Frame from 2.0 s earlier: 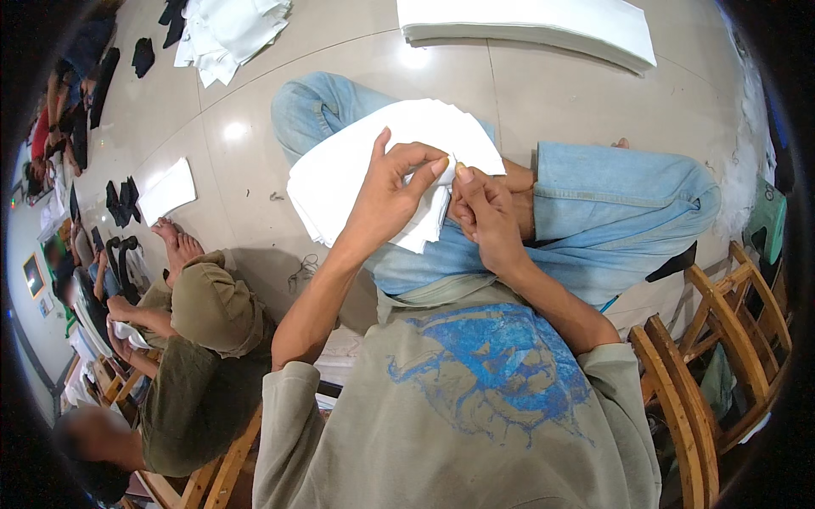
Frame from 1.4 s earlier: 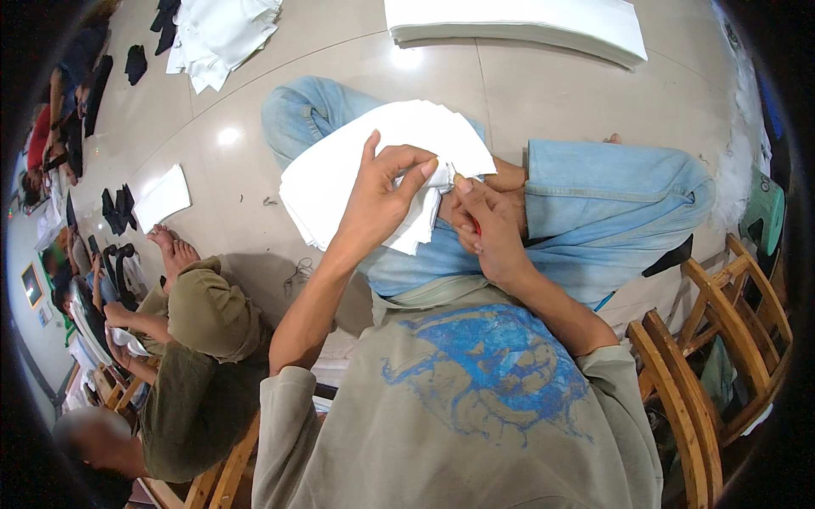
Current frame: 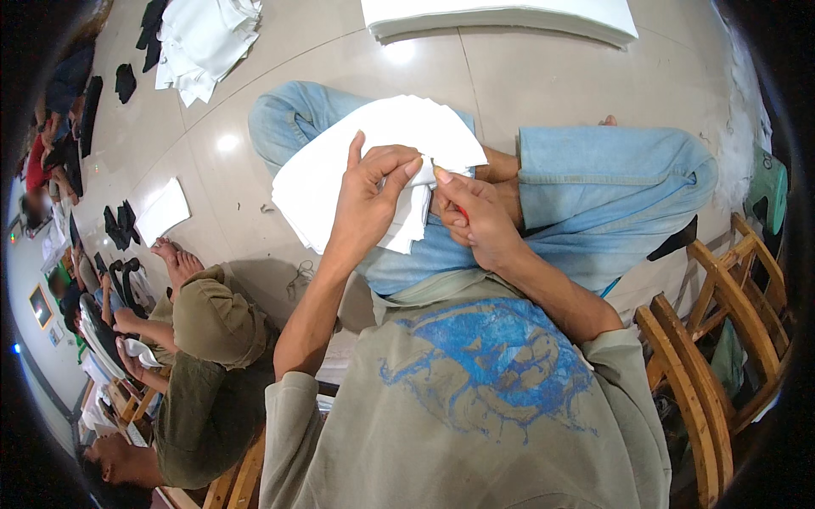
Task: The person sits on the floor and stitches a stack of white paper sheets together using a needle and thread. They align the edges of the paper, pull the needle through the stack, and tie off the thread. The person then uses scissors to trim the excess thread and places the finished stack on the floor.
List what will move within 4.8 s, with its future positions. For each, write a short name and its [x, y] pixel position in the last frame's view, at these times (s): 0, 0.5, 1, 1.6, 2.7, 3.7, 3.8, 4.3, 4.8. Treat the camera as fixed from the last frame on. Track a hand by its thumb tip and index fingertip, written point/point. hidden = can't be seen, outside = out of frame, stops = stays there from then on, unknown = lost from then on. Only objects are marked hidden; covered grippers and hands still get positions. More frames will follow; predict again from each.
stack of white fabric sheets: [363, 155] [368, 156] [370, 157] [382, 170] [381, 170] [363, 179] stops
red-handled thread snips: [455, 201] [487, 108] [499, 130] [532, 112] [531, 132] [509, 102] stops
left hand: [418, 166]/[424, 163] [421, 197]/[425, 194] [423, 207]/[426, 202] [444, 96]/[441, 74] [373, 113]/[367, 87] [332, 250]/[344, 235] [314, 239]/[329, 219] stops
right hand: [443, 169]/[445, 206] [476, 110]/[462, 132] [479, 126]/[482, 125] [509, 110]/[501, 109] [509, 130]/[505, 133] [403, 213]/[390, 181] [420, 182]/[424, 173] [438, 171]/[393, 150] [424, 174]/[381, 159]

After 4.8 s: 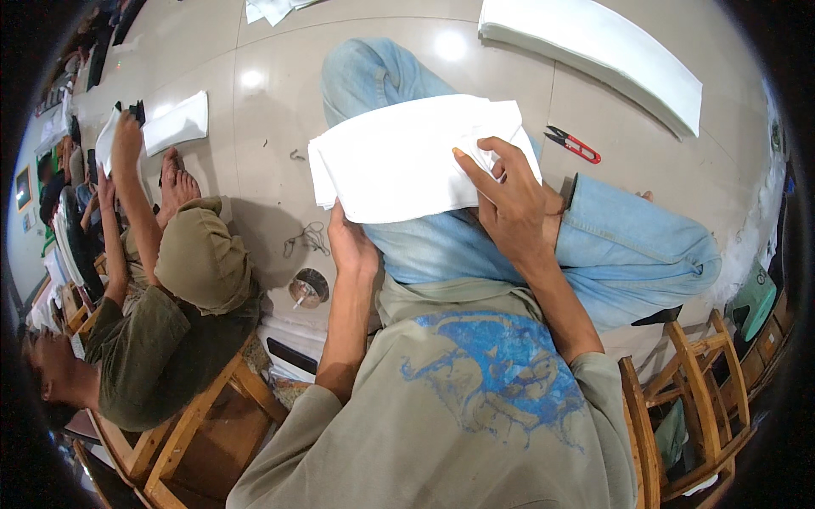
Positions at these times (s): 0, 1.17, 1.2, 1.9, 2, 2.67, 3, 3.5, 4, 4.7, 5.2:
stack of white fabric sheets: [418, 158] [426, 157] [425, 155] [350, 169] [351, 170] [420, 160] [419, 160] [407, 154] [415, 159] stops
left hand: [338, 197]/[354, 184] [324, 201]/[338, 185] [321, 200]/[336, 184] [271, 197]/[264, 176] [285, 197]/[269, 170] [413, 225]/[384, 165] [404, 238]/[335, 172] [412, 215]/[335, 179] [423, 212]/[362, 169] [423, 214]/[371, 169] unknown
right hand: [485, 181]/[458, 153] [547, 171]/[584, 135] [559, 171]/[596, 139] [499, 167]/[497, 142] [502, 167]/[498, 143] [468, 165]/[471, 148] [689, 187]/[705, 189] [393, 176]/[412, 167] [646, 152]/[654, 148] [467, 77]/[462, 100] [418, 111]/[418, 115]

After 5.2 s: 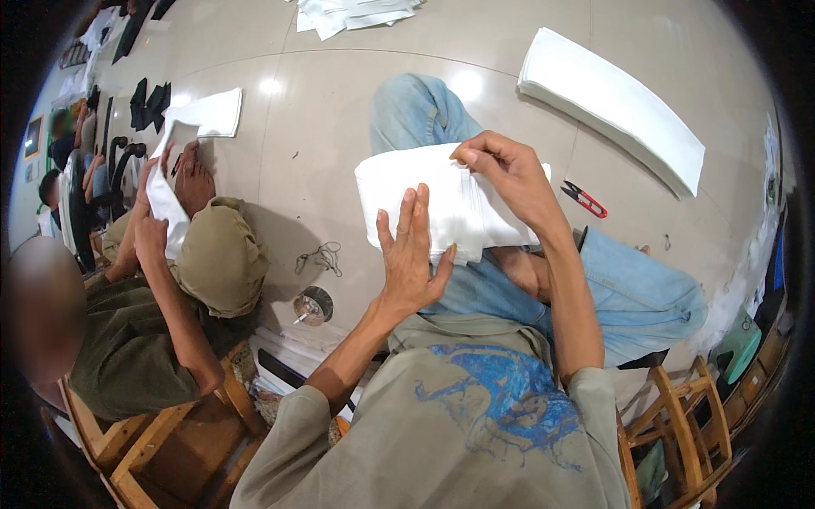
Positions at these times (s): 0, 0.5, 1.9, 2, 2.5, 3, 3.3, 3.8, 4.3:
right hand: [464, 155]/[460, 158] [474, 144]/[468, 150] [462, 157]/[460, 159] [471, 146]/[467, 149] [529, 148]/[514, 149] [459, 166]/[453, 163] [458, 160]/[457, 163] [461, 142]/[456, 154] [455, 161]/[456, 169]

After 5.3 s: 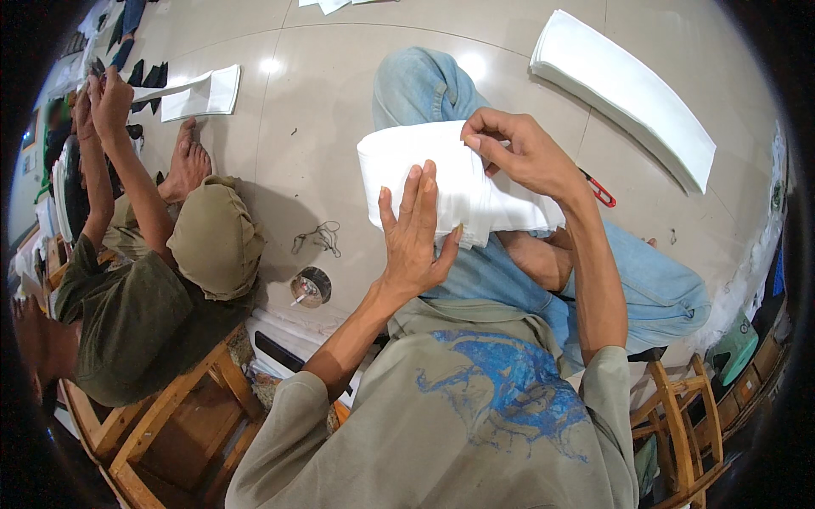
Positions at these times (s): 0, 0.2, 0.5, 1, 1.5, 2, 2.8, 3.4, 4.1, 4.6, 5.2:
left hand: [454, 230]/[427, 175] [453, 230]/[427, 175] [455, 230]/[428, 176] [444, 232]/[427, 167] [447, 141]/[454, 131] [451, 139]/[451, 137] [449, 135]/[450, 133] [456, 142]/[453, 140] [453, 117]/[447, 118] [436, 137]/[438, 140] [342, 66]/[348, 69]
right hand: [467, 139]/[467, 145] [471, 135]/[469, 133] [555, 105]/[545, 113] [608, 161]/[612, 147] [462, 165]/[465, 152] stops

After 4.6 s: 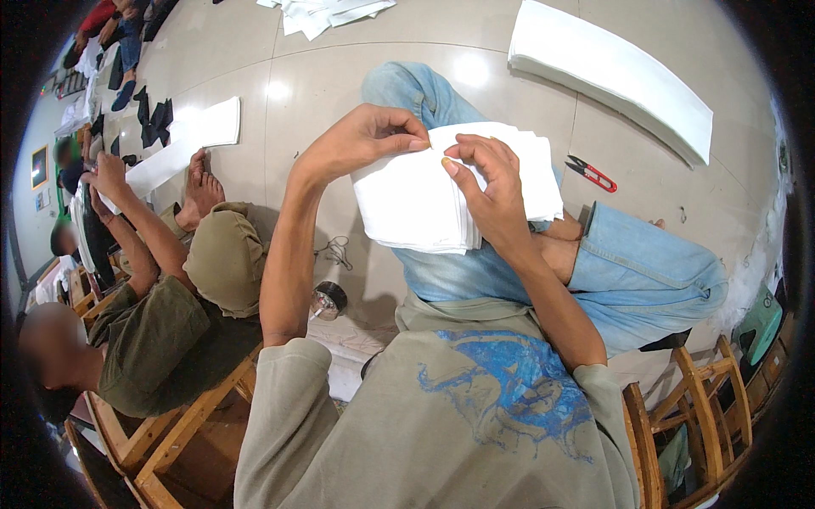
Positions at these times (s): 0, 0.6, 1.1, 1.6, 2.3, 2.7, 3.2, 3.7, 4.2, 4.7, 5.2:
left hand: [420, 145]/[424, 148] [325, 90]/[333, 91] [428, 154]/[426, 153] [423, 146]/[426, 137] [383, 155]/[384, 162] [363, 193]/[378, 198] [370, 182]/[382, 175] [407, 205]/[412, 194] [410, 206]/[415, 194] stops
right hand: [450, 166]/[451, 156] [444, 166]/[448, 154] [426, 172]/[439, 162] [454, 185]/[472, 156] [440, 194]/[458, 171] [430, 219]/[445, 199] [436, 225]/[437, 214] [412, 157]/[416, 149] [439, 104]/[446, 116] [421, 130]/[429, 135] [415, 95]/[424, 112]

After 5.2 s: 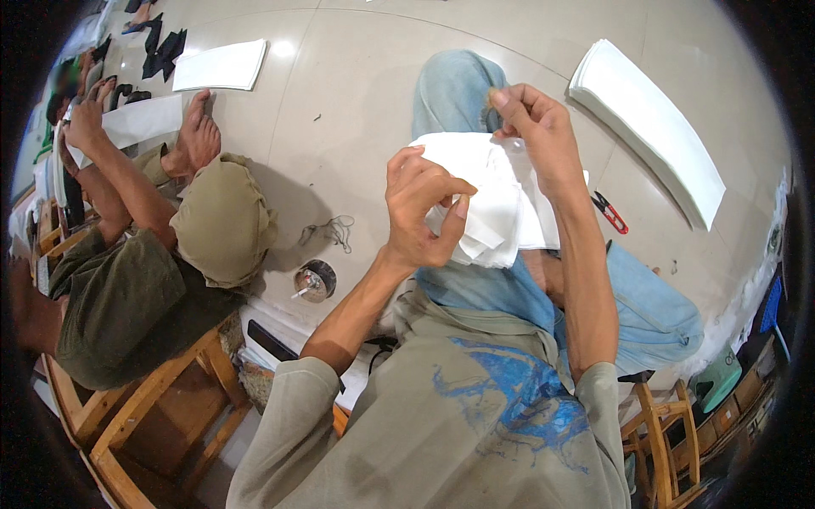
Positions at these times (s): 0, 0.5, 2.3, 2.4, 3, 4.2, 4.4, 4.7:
left hand: [461, 203]/[470, 195] [456, 221]/[467, 210] [465, 234]/[473, 226] [465, 234]/[472, 225] [463, 227]/[474, 218] [460, 227]/[473, 219] [458, 226]/[471, 216] [454, 216]/[465, 206]
right hand: [491, 95]/[488, 113] [447, 133]/[454, 137] [486, 51]/[499, 17] [486, 62]/[490, 37] [483, 87]/[482, 107] [517, 50]/[529, 18] [519, 115]/[508, 99] [511, 212]/[498, 193]

